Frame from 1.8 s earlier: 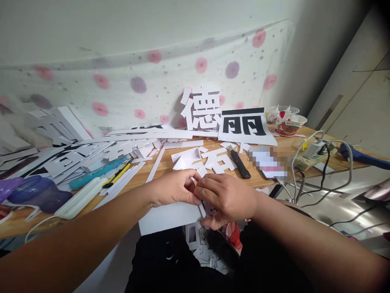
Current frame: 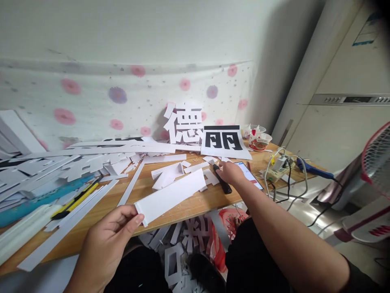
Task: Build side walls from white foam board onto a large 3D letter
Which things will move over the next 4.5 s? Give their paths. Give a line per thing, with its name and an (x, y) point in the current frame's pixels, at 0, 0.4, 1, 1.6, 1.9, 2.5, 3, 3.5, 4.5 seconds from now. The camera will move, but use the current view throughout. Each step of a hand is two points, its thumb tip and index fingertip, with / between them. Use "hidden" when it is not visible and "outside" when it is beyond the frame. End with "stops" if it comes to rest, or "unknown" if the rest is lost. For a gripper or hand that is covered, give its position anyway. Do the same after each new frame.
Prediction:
black utility knife: (222, 180) (224, 171) (115, 246) (116, 244) (117, 244) (116, 246) (115, 246) (117, 247) (119, 247)
wide white foam board strip: (172, 197) (140, 196) (136, 205) stops
left hand: (140, 214)/(137, 215) (105, 227)/(106, 228) (105, 236)/(106, 236) stops
right hand: (217, 169)/(219, 167) (217, 168)/(217, 161) (118, 255)/(113, 233) (121, 250)/(112, 232) (122, 250)/(112, 232) (124, 254)/(114, 236) (124, 253)/(113, 235) (125, 256)/(115, 236) (127, 255)/(116, 239)

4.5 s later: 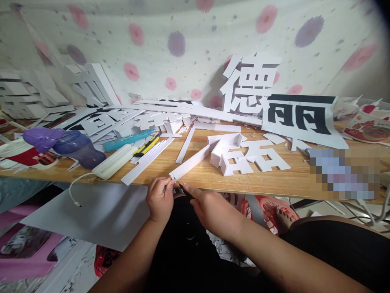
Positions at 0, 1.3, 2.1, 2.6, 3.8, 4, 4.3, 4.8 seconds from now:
black utility knife: (187, 193) (173, 164) (235, 167) (214, 183) (209, 192) stops
small white foam board piece: hidden (159, 178) (220, 177) (193, 176) stops
left hand: (172, 179)/(173, 181) (160, 177)/(161, 181) (218, 178)/(215, 177) (191, 174)/(190, 174) stops
right hand: (193, 202)/(182, 185) (179, 173)/(172, 155) (223, 189)/(226, 178) (214, 192)/(210, 168) (210, 201)/(201, 179) (210, 200)/(200, 180) (210, 201)/(200, 181) (210, 201)/(200, 183)

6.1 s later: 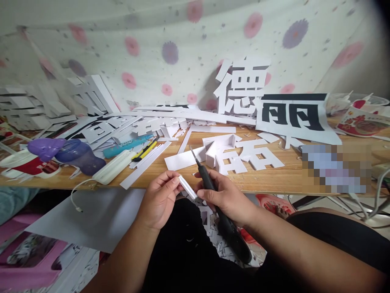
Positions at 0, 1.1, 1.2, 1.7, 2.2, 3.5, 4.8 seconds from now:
black utility knife: (206, 179) (258, 170) (282, 166) (309, 170) (304, 175) (303, 178) (300, 179)
small white foam board piece: (188, 187) (203, 162) (208, 154) (212, 149) (213, 153) (214, 151) (214, 149)
left hand: (179, 177)/(178, 178) (198, 158)/(198, 157) (203, 150)/(204, 150) (209, 144)/(210, 148) (211, 155)/(213, 157) stops
right hand: (196, 194)/(195, 178) (242, 165)/(242, 152) (263, 157)/(262, 144) (290, 163)/(286, 150) (286, 162)/(282, 152) (289, 169)/(282, 157) (289, 171)/(280, 159)

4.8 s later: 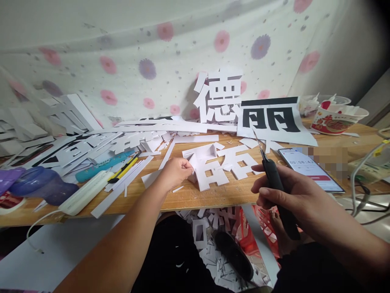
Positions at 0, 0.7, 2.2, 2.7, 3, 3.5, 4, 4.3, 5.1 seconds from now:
black utility knife: (277, 189) (271, 191) (283, 136) (283, 136) (283, 136) (272, 135) (271, 134) (273, 105) (231, 198)
small white foam board piece: (193, 164) (186, 164) (191, 167) (190, 167) (190, 166) (189, 166) (181, 171) (192, 182) (215, 212)
left hand: (193, 171)/(191, 174) (186, 166)/(187, 172) (187, 175)/(191, 169) unknown

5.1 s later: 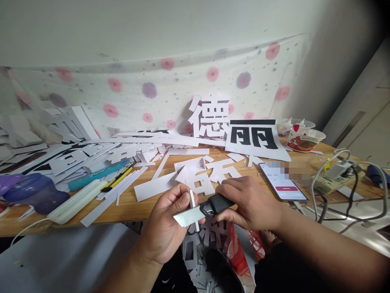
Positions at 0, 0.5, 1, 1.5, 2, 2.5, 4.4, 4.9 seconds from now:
black utility knife: (214, 205) (213, 204) (212, 207) (213, 206) (213, 204) (209, 206) (245, 165) (245, 165)
small white foam board piece: (194, 208) (191, 210) (190, 212) (190, 214) (189, 218) (188, 219) hidden hidden
blue hot glue gun: (379, 177) (379, 177) (379, 177) (379, 177) (379, 177) (379, 177) (379, 177) outside
left hand: (193, 192)/(193, 202) (192, 193)/(191, 202) (192, 195)/(191, 203) (190, 195)/(190, 206) (190, 197)/(189, 207) (189, 197)/(187, 211) unknown
right hand: (216, 221)/(220, 203) (213, 219)/(216, 202) (211, 220)/(217, 201) (210, 222)/(215, 204) (211, 219)/(215, 201) (207, 223)/(213, 205) unknown

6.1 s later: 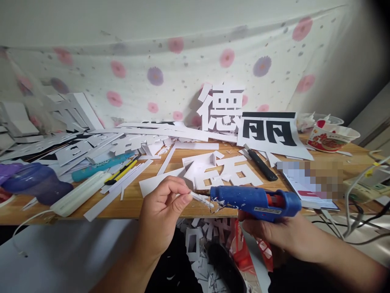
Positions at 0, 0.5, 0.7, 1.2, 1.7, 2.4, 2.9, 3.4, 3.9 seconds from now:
small white foam board piece: (201, 199) (200, 205) (199, 204) (189, 201) (178, 186) (183, 189) (183, 189) (184, 190) (191, 186)
blue hot glue gun: (253, 202) (253, 207) (253, 207) (256, 209) (257, 215) (258, 224) (259, 225) (260, 227) (247, 230)
left hand: (189, 192)/(187, 195) (189, 198)/(186, 202) (187, 199)/(185, 202) (176, 194)/(173, 196) (166, 182)/(165, 184) (173, 187)/(171, 187) (173, 186)/(171, 188) (173, 187)/(171, 189) (181, 195)/(179, 196)
right hand: (242, 221)/(243, 225) (245, 228)/(243, 231) (246, 228)/(243, 230) (250, 228)/(249, 231) unknown

